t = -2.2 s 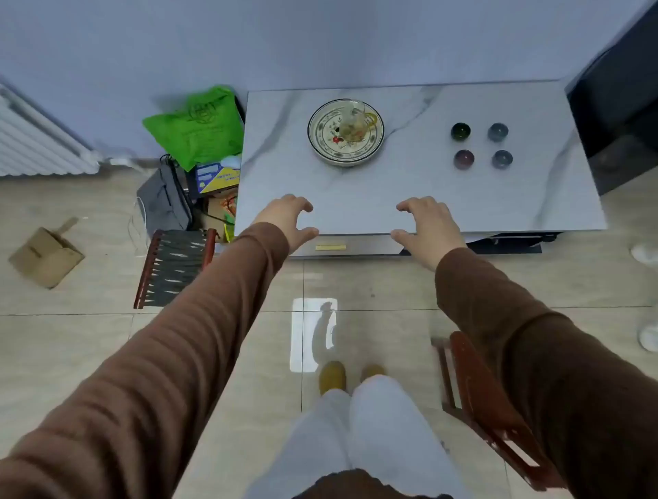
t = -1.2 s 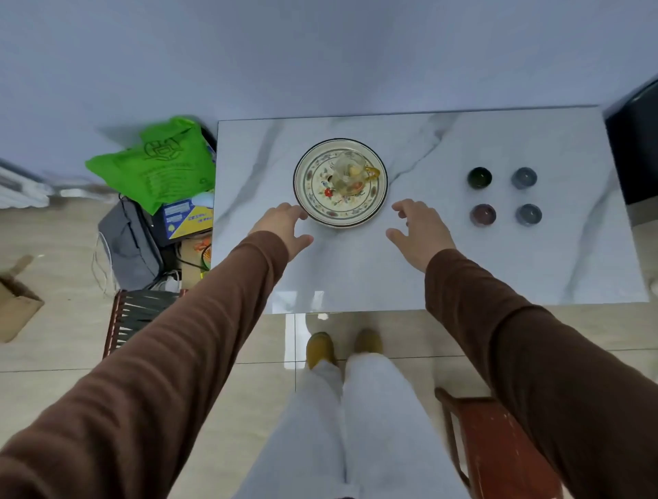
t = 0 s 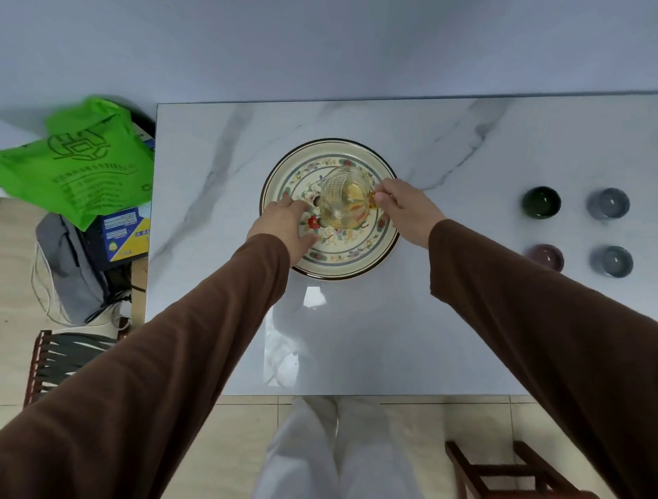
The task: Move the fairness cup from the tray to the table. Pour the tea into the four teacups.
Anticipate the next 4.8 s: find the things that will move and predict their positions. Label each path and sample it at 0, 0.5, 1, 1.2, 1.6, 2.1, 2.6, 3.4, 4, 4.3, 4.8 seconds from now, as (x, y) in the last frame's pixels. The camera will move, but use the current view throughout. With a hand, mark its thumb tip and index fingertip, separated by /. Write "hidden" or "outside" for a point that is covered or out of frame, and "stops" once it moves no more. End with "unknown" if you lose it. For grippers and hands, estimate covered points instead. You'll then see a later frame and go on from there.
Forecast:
glass fairness cup with yellow handle: (344, 199) (351, 198) (420, 218) (474, 229) (607, 237) (632, 212) outside outside (617, 157) (609, 162) (611, 177)
left hand: (315, 232)/(307, 205) (318, 233)/(309, 205) (357, 253)/(349, 218) (400, 262)/(390, 224) (507, 283)/(487, 237) (559, 251)/(537, 207) (598, 250)/(569, 206) (564, 231)/(542, 191) (541, 218)/(527, 180) (542, 219)/(534, 184) (550, 224)/(538, 190)
right hand: (379, 194)/(378, 205) (389, 193)/(384, 211) (466, 230)/(455, 245) (523, 240)/(511, 260) outside/(657, 273) outside outside outside outside/(650, 155) (656, 143)/(642, 157) (657, 158)/(642, 166)

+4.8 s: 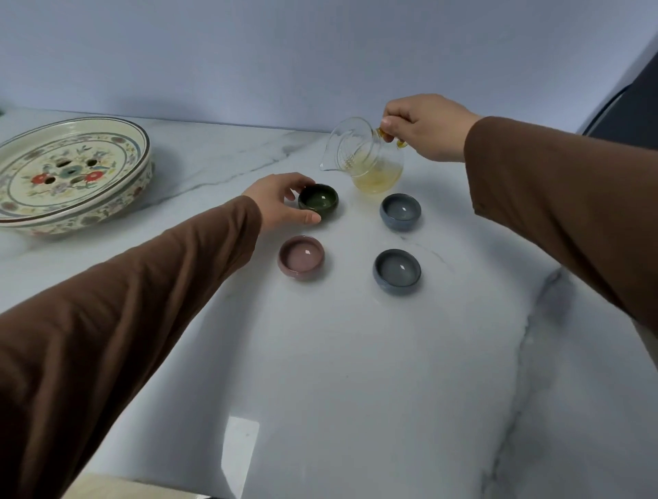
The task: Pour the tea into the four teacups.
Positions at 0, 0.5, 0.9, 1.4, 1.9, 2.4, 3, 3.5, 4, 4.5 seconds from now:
glass fairness cup with yellow handle: (365, 155) (364, 163) (355, 165) (355, 161) (355, 157) (356, 155) (353, 155) (354, 156) (358, 157) (359, 145)
left hand: (320, 217)/(316, 187) (317, 217)/(315, 187) (316, 217)/(315, 186) (315, 217)/(315, 187) (315, 218)/(315, 187) (316, 217)/(314, 186) (316, 216)/(315, 185) (316, 217)/(315, 186) (316, 217)/(315, 185) (297, 208)/(290, 182)
right hand: (386, 119)/(387, 140) (374, 122)/(379, 138) (353, 128)/(365, 140) (350, 124)/(364, 134) (349, 117)/(366, 130) (352, 114)/(366, 129) (347, 113)/(360, 121) (351, 111)/(360, 123) (356, 117)/(370, 128) (390, 98)/(384, 128)

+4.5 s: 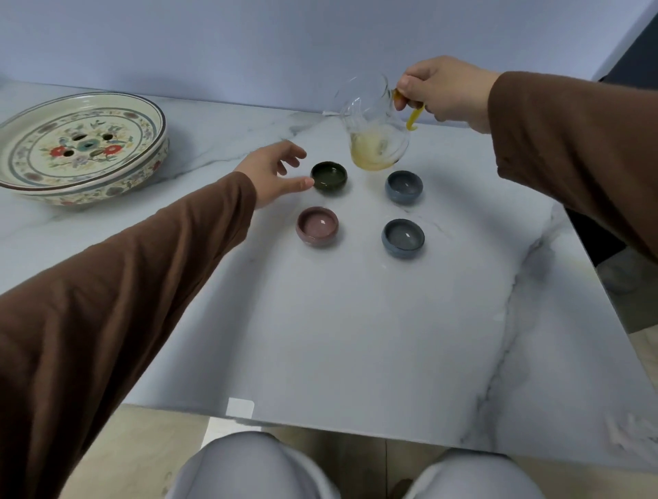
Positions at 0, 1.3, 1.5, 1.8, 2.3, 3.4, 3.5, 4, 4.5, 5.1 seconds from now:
glass fairness cup with yellow handle: (372, 123) (364, 188) (364, 185) (363, 183) (361, 181) (359, 181) (362, 181) (388, 184) (454, 140) (484, 148)
left hand: (312, 181)/(305, 158) (318, 244)/(312, 209) (319, 243)/(313, 207) (319, 243)/(313, 208) (318, 244)/(312, 207) (319, 244)/(314, 208) (318, 243)/(313, 207) (319, 244)/(309, 198) (382, 223)/(369, 185) (419, 201)/(392, 168)
right hand: (403, 81)/(396, 108) (350, 151)/(369, 156) (348, 147)/(367, 150) (345, 147)/(367, 149) (340, 143)/(363, 143) (335, 143)/(360, 141) (338, 143)/(364, 142) (404, 135)/(409, 162) (499, 85)/(482, 120) (506, 103)/(501, 126)

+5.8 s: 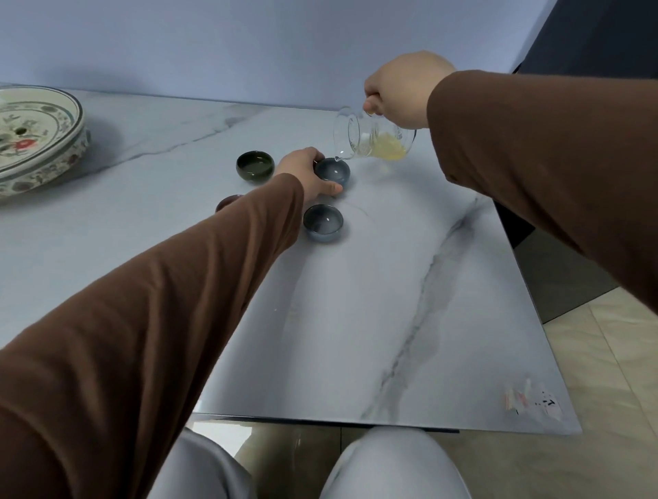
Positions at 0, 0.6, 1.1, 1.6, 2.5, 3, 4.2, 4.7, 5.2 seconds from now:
glass fairness cup with yellow handle: (374, 134) (360, 129) (358, 128) (355, 126) (381, 139) (381, 155) (354, 179) (344, 180) (332, 184)
left hand: (341, 188)/(323, 163) (340, 189)/(324, 164) (338, 189)/(321, 164) (338, 188)/(321, 163) (338, 187)/(313, 149) (335, 222)/(311, 179) (337, 237)/(316, 209) stops
right hand: (374, 97)/(384, 104) (363, 90)/(366, 99) (357, 88)/(366, 92) (353, 87)/(360, 86) (389, 104)/(394, 118) (403, 110)/(402, 140) (349, 134)/(360, 136) (340, 139)/(355, 136) (331, 151)/(349, 143)

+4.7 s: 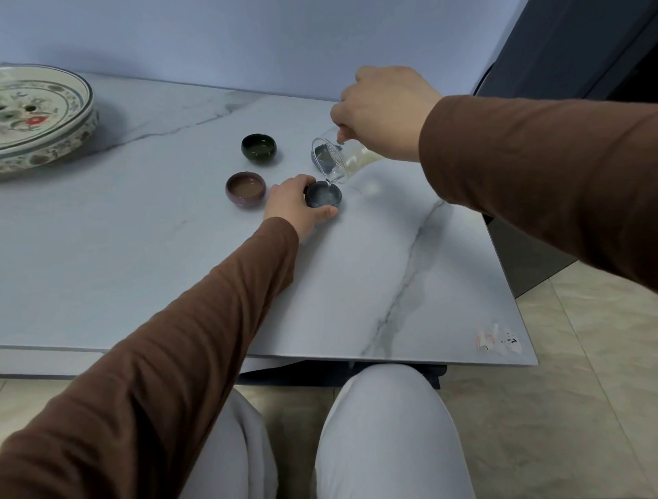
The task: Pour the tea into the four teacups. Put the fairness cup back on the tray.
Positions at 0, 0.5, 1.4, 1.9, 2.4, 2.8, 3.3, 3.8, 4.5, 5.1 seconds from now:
glass fairness cup with yellow handle: (345, 156) (335, 159) (329, 160) (371, 163) (376, 166) (357, 141) (314, 101) outside outside outside
left hand: (336, 209)/(317, 187) (336, 209)/(317, 187) (337, 210)/(318, 186) (337, 210)/(317, 186) (337, 211)/(311, 179) (317, 184)/(296, 146) (256, 139)/(251, 119) (190, 37)/(187, 25) outside outside
right hand: (344, 120)/(356, 118) (336, 129)/(350, 123) (334, 134)/(354, 136) (370, 127)/(381, 135) (387, 127)/(393, 149) (380, 100)/(381, 123) (341, 62)/(340, 91) outside outside outside

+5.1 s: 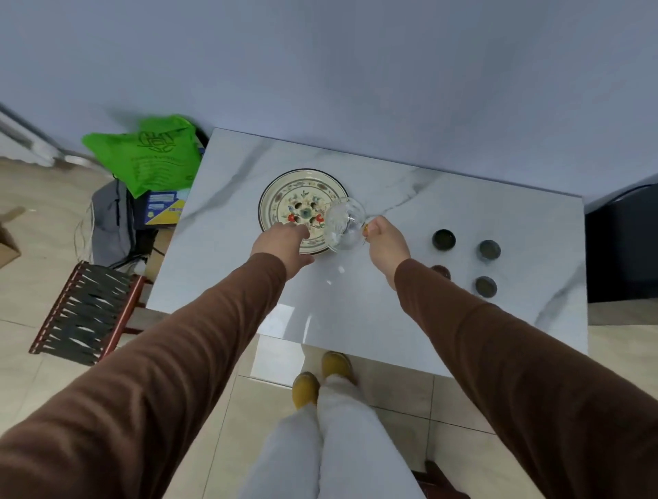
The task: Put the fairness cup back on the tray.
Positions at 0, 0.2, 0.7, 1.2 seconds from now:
glass fairness cup with yellow handle: (344, 224) (327, 220) (305, 210) (309, 203)
left hand: (313, 255)/(306, 234) (301, 243)/(297, 223) (270, 226)/(274, 208) (280, 224)/(282, 210)
right hand: (373, 228)/(365, 232) (359, 222)/(349, 232) (331, 215)/(319, 222) (332, 207)/(323, 214)

